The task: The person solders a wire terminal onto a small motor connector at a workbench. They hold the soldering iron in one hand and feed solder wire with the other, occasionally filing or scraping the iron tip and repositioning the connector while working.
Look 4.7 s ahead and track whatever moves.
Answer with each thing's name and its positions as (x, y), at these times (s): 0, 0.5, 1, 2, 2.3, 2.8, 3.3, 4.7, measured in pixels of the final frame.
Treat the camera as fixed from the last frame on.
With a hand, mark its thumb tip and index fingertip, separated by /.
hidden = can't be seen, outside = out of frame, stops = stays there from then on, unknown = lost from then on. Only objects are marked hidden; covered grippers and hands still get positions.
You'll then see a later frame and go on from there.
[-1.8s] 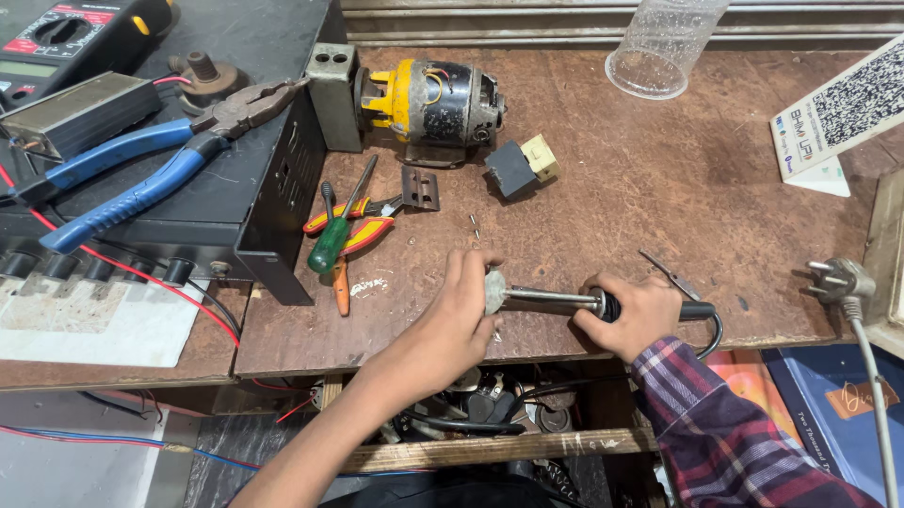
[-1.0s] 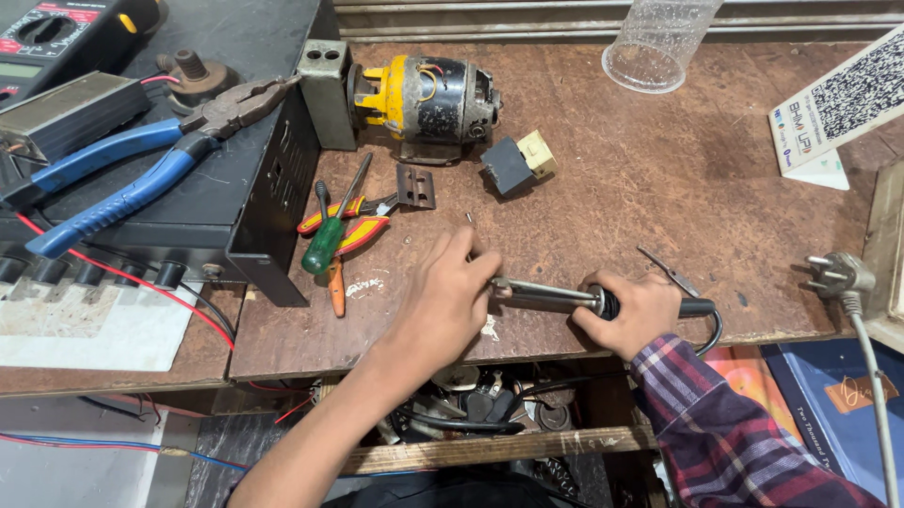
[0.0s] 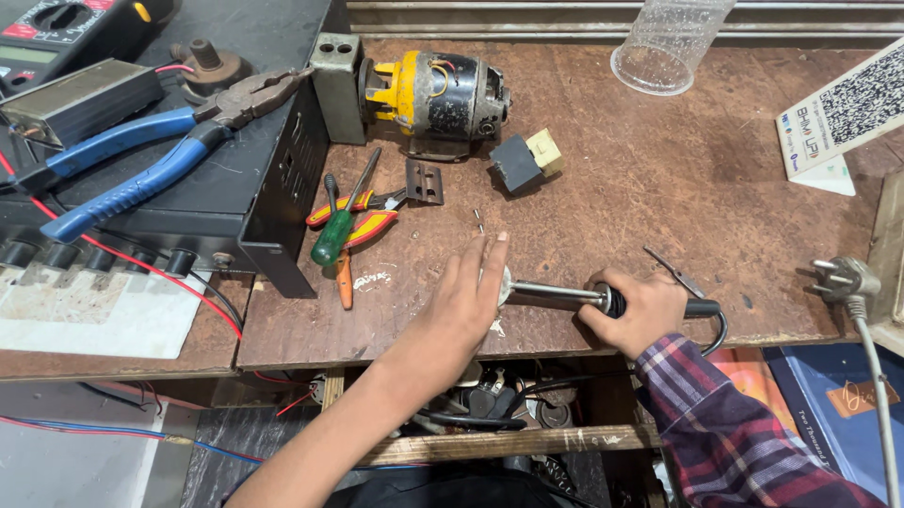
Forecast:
left hand: (461, 313)/(499, 238) (497, 270)/(497, 256) (514, 269)/(479, 266) (504, 256)/(488, 290) (496, 253)/(473, 286) (484, 270)/(469, 267) (492, 280)/(465, 245) (492, 264)/(491, 274)

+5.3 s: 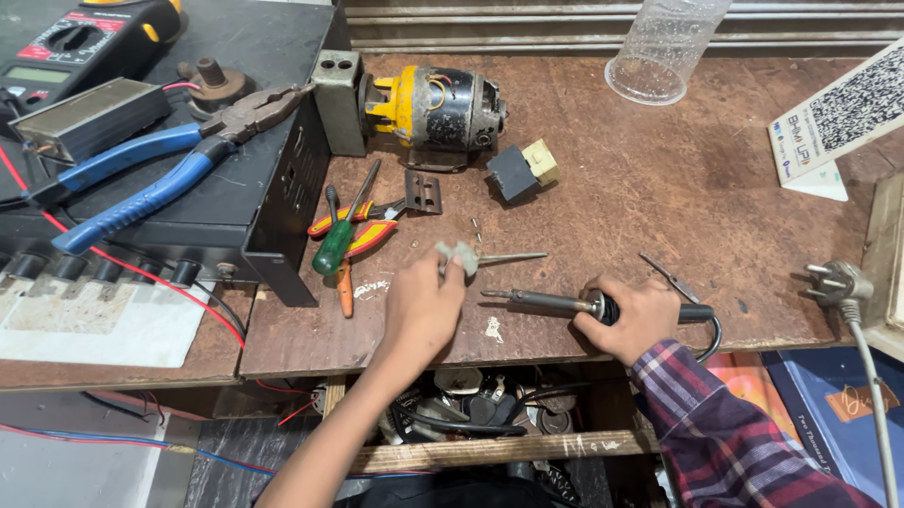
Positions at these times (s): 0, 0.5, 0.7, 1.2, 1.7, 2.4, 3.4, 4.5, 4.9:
metal soldering iron barrel with tip: (544, 301) (567, 306) (544, 300) (545, 301) (542, 301) (538, 299) (541, 296) (538, 295) (519, 285)
left hand: (459, 254)/(452, 265) (552, 297)/(549, 282) (585, 311)/(588, 290) (583, 322)/(598, 293) (577, 321)/(590, 293) (577, 311)/(580, 287) (466, 233)/(463, 225) (487, 304)/(498, 288) (475, 287)/(488, 270)
right hand: (578, 313)/(590, 297) (579, 316)/(596, 295) (586, 310)/(598, 289) (592, 312)/(598, 275) (587, 310)/(595, 277) (581, 312)/(594, 285) (574, 312)/(593, 291) (581, 320)/(602, 287) (574, 308)/(590, 286)

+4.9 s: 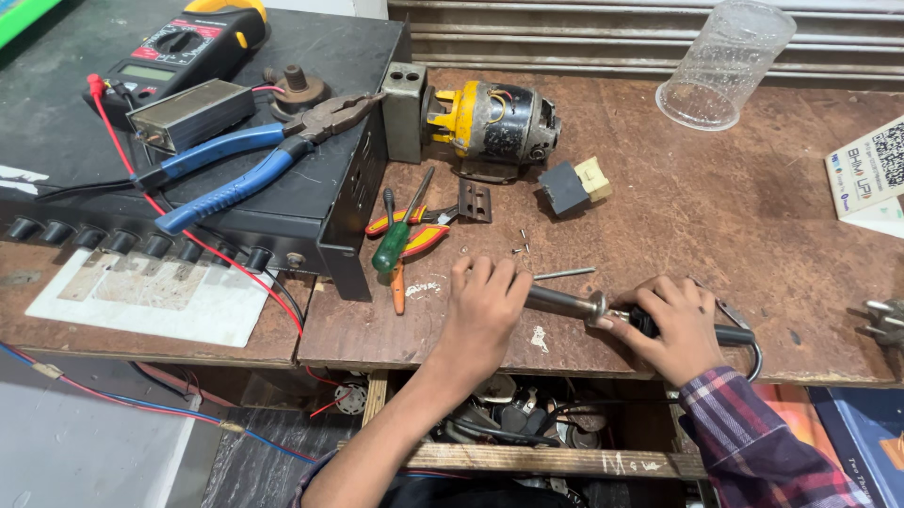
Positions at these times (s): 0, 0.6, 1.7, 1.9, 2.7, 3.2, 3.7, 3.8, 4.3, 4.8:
metal soldering iron barrel with tip: (552, 301) (543, 290) (550, 283) (549, 282) (546, 285) (542, 289) (544, 285) (546, 287) stops
orange-handled file: (394, 255) (394, 255) (408, 248) (414, 246) (425, 240) (547, 333) (550, 328) (535, 315) (534, 319) (546, 334)
red and yellow wire cutters: (420, 229) (420, 229) (433, 234) (437, 235) stops
left hand: (509, 298)/(524, 282) (488, 300)/(512, 276) (412, 294)/(395, 271) (417, 297)/(400, 275) (423, 239)/(433, 295) (522, 357)/(516, 342) (527, 346)/(527, 332) (528, 341)/(522, 322) (513, 342)/(511, 322) (518, 351)/(519, 331)
right hand: (606, 328)/(623, 307) (582, 331)/(596, 275) (600, 310)/(600, 260) (599, 310)/(600, 261) (587, 317)/(602, 272) (586, 327)/(596, 287) (586, 318)/(603, 272) (589, 322)/(600, 271) (594, 324)/(600, 285) (591, 320)/(594, 281)

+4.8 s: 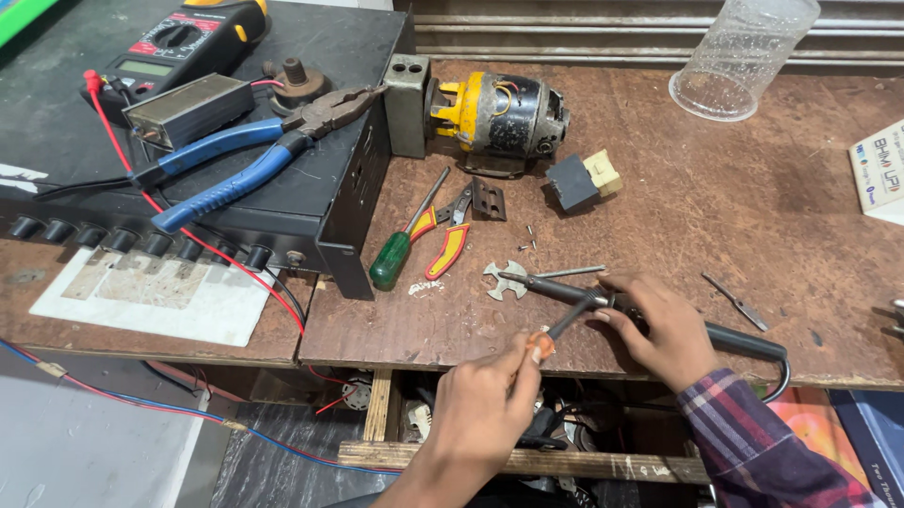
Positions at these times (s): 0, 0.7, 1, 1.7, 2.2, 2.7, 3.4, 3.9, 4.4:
orange-handled file: (554, 333) (533, 316) (520, 306) (494, 297) (498, 302) (491, 300) (497, 308) (499, 299) (494, 299)
left hand: (525, 349)/(526, 328) (518, 344)/(522, 335) (508, 334)/(517, 326) (479, 322)/(492, 321) (482, 319)/(491, 323) (479, 318)/(487, 324) (481, 320)/(489, 322) (486, 307)/(490, 313) (487, 319)/(490, 322)
right hand: (601, 317)/(604, 277) (609, 307)/(619, 272) (607, 314)/(620, 285) (604, 317)/(611, 285) (611, 316)/(618, 284) (611, 317)/(615, 269) (617, 322)/(626, 282) stops

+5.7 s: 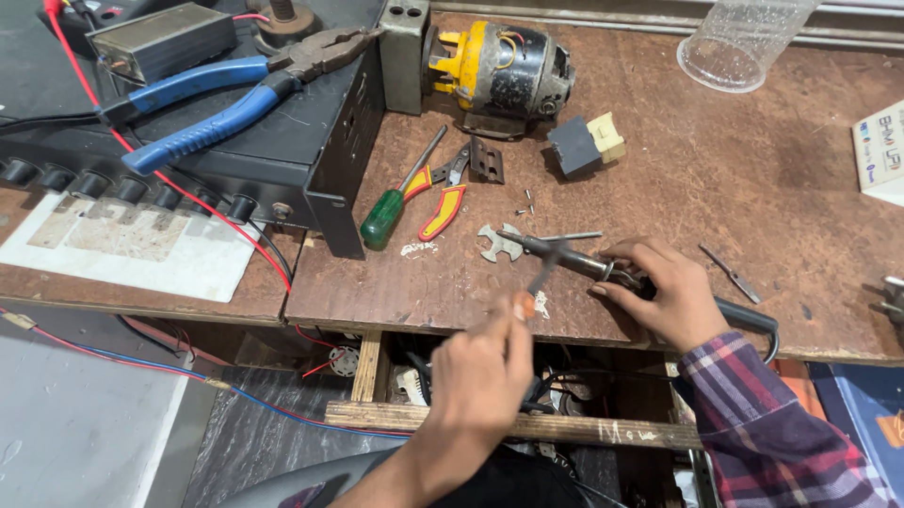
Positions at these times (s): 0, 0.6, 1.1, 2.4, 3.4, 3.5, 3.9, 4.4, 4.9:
orange-handled file: (531, 291) (532, 288) (534, 290) (543, 296) (535, 292) (516, 272) (560, 305) (528, 280) (518, 267)
left hand: (510, 309)/(507, 295) (516, 302)/(516, 309) (515, 315)/(508, 324) (538, 323)/(536, 291) (533, 322)/(526, 290) (522, 309)/(514, 278) (547, 332)/(537, 296) (537, 304)/(530, 274) (526, 309)/(517, 270)
right hand: (602, 290)/(610, 255) (602, 289)/(609, 252) (606, 286)/(617, 232) (589, 298)/(609, 263) (600, 294)/(615, 258) (600, 294)/(616, 259) (599, 291)/(611, 257) (598, 294)/(608, 258) (594, 294)/(602, 263)

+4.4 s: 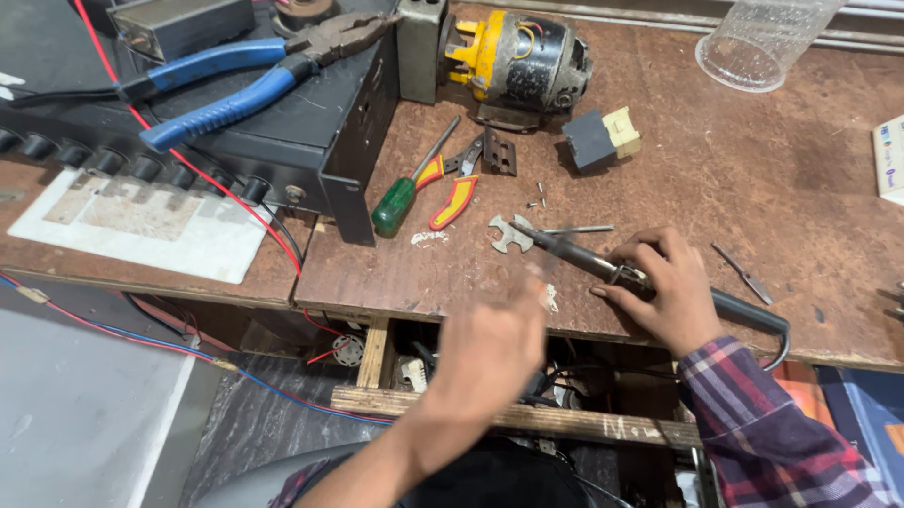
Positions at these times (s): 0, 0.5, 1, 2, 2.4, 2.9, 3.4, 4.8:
orange-handled file: (535, 275) (526, 262) (567, 289) (520, 255) (543, 270) (556, 284) (470, 198) (435, 187)
left hand: (543, 299)/(538, 270) (532, 305)/(525, 265) (548, 317)/(546, 281) (517, 279)/(514, 253) (533, 303)/(538, 271) (548, 323)/(543, 282) (465, 254)/(459, 199) (520, 256)/(547, 230)
right hand: (605, 292)/(617, 256) (600, 292)/(610, 261) (602, 291)/(611, 258) (600, 287)/(614, 258) (599, 287)/(613, 258) (602, 292)/(611, 260) (593, 288)/(607, 258) (586, 291)/(640, 220)

